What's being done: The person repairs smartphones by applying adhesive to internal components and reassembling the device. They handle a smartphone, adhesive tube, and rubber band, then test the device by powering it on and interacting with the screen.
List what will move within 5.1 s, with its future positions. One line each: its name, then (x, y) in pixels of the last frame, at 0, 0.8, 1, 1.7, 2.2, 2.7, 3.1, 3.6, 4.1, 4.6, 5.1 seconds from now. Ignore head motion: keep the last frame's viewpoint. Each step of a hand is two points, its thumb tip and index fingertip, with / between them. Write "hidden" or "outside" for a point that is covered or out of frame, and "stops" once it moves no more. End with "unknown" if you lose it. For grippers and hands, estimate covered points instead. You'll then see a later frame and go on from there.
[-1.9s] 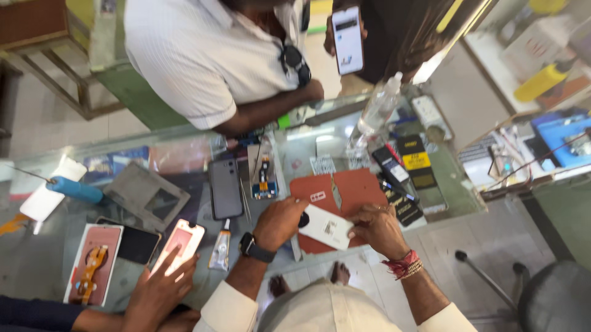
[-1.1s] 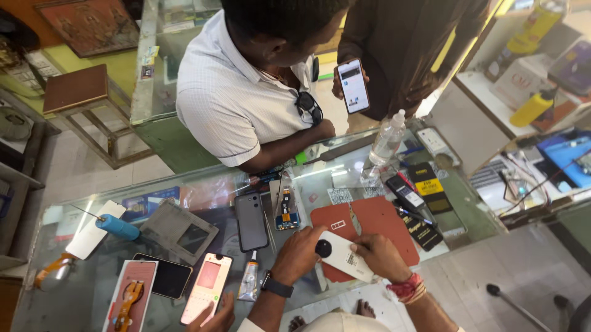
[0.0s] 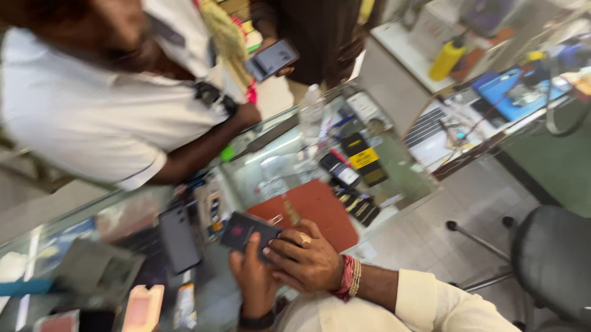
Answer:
white-backed smartphone: (254, 236) hidden hidden (251, 257) (228, 290) (231, 277) (250, 253) (235, 272) (243, 265) (253, 245) (248, 275)
purple and clear plastic box: (486, 13) (475, 5) outside outside stops
small yellow squeeze bottle: (447, 59) (447, 59) (447, 59) (447, 59) (440, 62) (463, 100) (442, 242) hidden hidden hidden hidden
left hand: (254, 238)/(252, 236) (275, 124)/(276, 123) (276, 127)/(274, 126) (259, 168)/(258, 163) (221, 287)/(216, 276) (224, 274)/(214, 262) (243, 249)/(236, 240) (227, 267)/(221, 255) (246, 228)/(241, 214) (256, 231)/(251, 216) (248, 268)/(249, 256)
right hand: (282, 269)/(273, 250) outside outside (426, 66)/(459, 40) (426, 72)/(444, 52) (466, 104)/(489, 101) (436, 248)/(452, 242) (348, 207)/(353, 196) (342, 211)/(342, 208) (445, 146)/(452, 150) (466, 29)/(466, 27)

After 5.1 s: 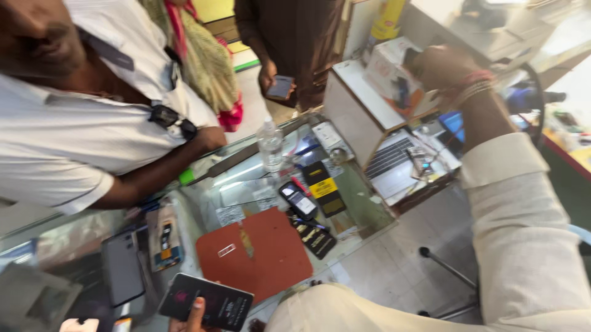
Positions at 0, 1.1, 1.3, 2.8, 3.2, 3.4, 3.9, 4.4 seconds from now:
white-backed smartphone: (207, 302) (209, 297) (210, 298) (262, 265) (257, 254) (246, 236) (275, 258) (275, 263)
bunch of rubber bands: hidden (317, 178) (282, 216) (274, 221) stops
thin rubber band: hidden hidden hidden (275, 244) (296, 237) (309, 235) (280, 234) (279, 244)
left hand: (207, 295)/(211, 282) (200, 295)/(195, 287) (201, 297)/(194, 287) (251, 263)/(254, 247) (251, 244)/(252, 231) (243, 230)/(241, 221) (277, 251)/(278, 242) (275, 254)/(277, 247)
right hand: (425, 69)/(426, 67) (323, 173)/(325, 166) (287, 211)/(286, 208) (282, 236)/(277, 240) (300, 233)/(288, 221) (302, 244)/(297, 224) (275, 265)/(265, 201) (272, 275)/(258, 213)

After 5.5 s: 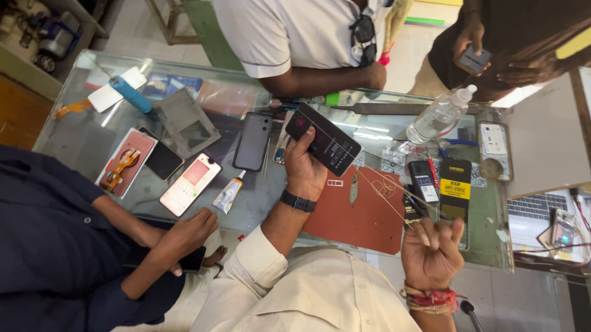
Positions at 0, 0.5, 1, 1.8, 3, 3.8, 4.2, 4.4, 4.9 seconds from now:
white-backed smartphone: (323, 139) (345, 177) (354, 206) (355, 202) (343, 204) (344, 192) (342, 188) (355, 205) (318, 163)
thin rubber band: (380, 196) (365, 177) (373, 199) (354, 199) (332, 201) (333, 191) (332, 187) hidden hidden
thin rubber band: hidden hidden hidden hidden hidden (380, 199) (366, 224) (376, 194) (344, 202)
left hand: (310, 130)/(308, 121) (345, 172)/(347, 161) (356, 209)/(361, 199) (328, 216)/(333, 201) (343, 207)/(346, 194) (344, 193)/(348, 183) (352, 194)/(347, 179) (359, 217)/(357, 198) (326, 168)/(322, 151)
right hand: (445, 235)/(459, 227) (374, 223)/(387, 162) (355, 213)/(361, 170) (379, 200)/(405, 168) (368, 204)/(372, 203) (378, 203)/(375, 187) (356, 241)/(353, 196) (361, 212)/(374, 161) (358, 231)/(355, 223)

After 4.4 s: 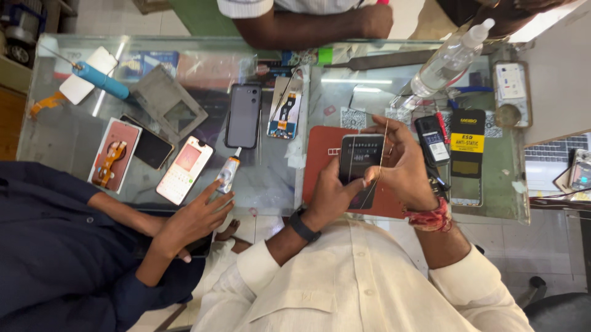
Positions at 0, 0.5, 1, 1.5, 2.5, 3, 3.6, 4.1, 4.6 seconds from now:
white-backed smartphone: (360, 171) (317, 131) (294, 103) (349, 149) (363, 194) (359, 188) (360, 153) (305, 181) (325, 192)
thin rubber band: (381, 157) (348, 168) (297, 99) (360, 146) (369, 198) (365, 174) (360, 145) hidden hidden
left hand: (365, 181)/(362, 162) (325, 136)/(319, 117) (294, 102)/(292, 88) (354, 158)/(352, 131) (362, 201)/(370, 185) (354, 200)/(351, 180) (320, 165)/(319, 142) (302, 176)/(299, 164) (322, 187)/(326, 173)
right hand: (367, 178)/(377, 121) (365, 196)/(362, 188) (440, 154)/(437, 134) (356, 184)/(369, 109) (398, 145)/(391, 165) (413, 173)/(390, 167) (386, 164)/(382, 155) (408, 170)/(410, 165) (398, 148)/(398, 146)

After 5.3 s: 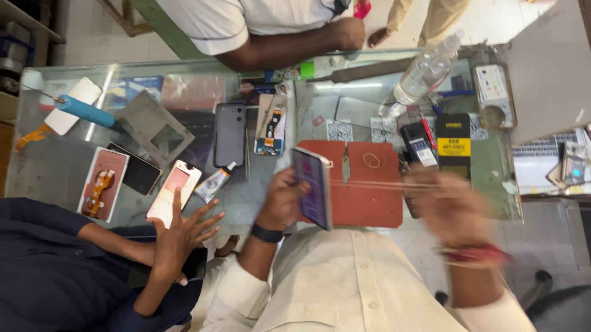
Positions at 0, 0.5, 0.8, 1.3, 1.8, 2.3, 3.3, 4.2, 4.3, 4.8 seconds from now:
white-backed smartphone: (312, 188) (343, 196) (339, 207) (357, 202) (336, 220) (327, 203) (332, 207) (332, 203) (333, 202) (338, 208)
thin rubber band: (368, 184) (356, 191) (391, 207) (362, 206) (358, 221) hidden hidden hidden hidden hidden
thin rubber band: hidden hidden hidden hidden hidden (341, 153) (360, 197) (348, 200) (350, 198) (370, 202)
left hand: (309, 186)/(316, 176) (339, 196)/(350, 180) (339, 197)/(346, 178) (348, 210)/(351, 195) (331, 225)/(329, 210) (324, 209)/(312, 208) (327, 212)/(318, 214) (328, 206)/(320, 209) (326, 206)/(319, 209) (329, 208)/(336, 196)
right hand: (451, 186)/(435, 188) (384, 193)/(381, 184) (384, 238)/(378, 178) (358, 250)/(349, 183) (358, 253)/(348, 204) (341, 170)/(338, 159) (353, 201)/(355, 202) (344, 212)/(339, 205) (346, 214)/(341, 202) (354, 216)/(360, 207)

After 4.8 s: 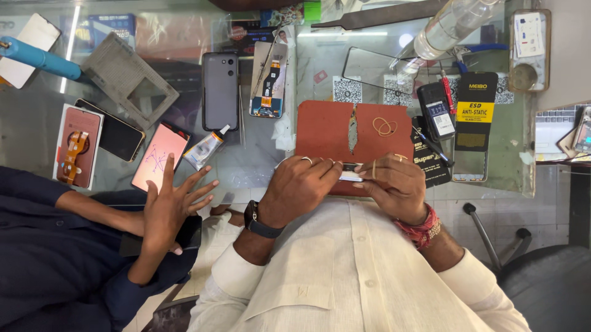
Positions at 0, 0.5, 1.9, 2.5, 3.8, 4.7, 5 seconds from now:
white-backed smartphone: (340, 175) (324, 172) (326, 171) (351, 154) (315, 69) (349, 148) (335, 116)
thin rubber band: (374, 170) (372, 174) (378, 192) (367, 152) (321, 69) (353, 148) (339, 116)
left hand: (330, 175)/(338, 162) (344, 185)/(351, 173) (313, 174)/(307, 163) (344, 138)/(335, 136) (269, 53)/(265, 47) (329, 128)/(321, 118) (303, 90)/(304, 88)
right hand: (356, 183)/(364, 174) (356, 190)/(365, 179) (361, 238)/(363, 159) (340, 181)/(362, 111) (428, 128)/(408, 80) (379, 142)/(377, 133) (373, 168)/(384, 156)

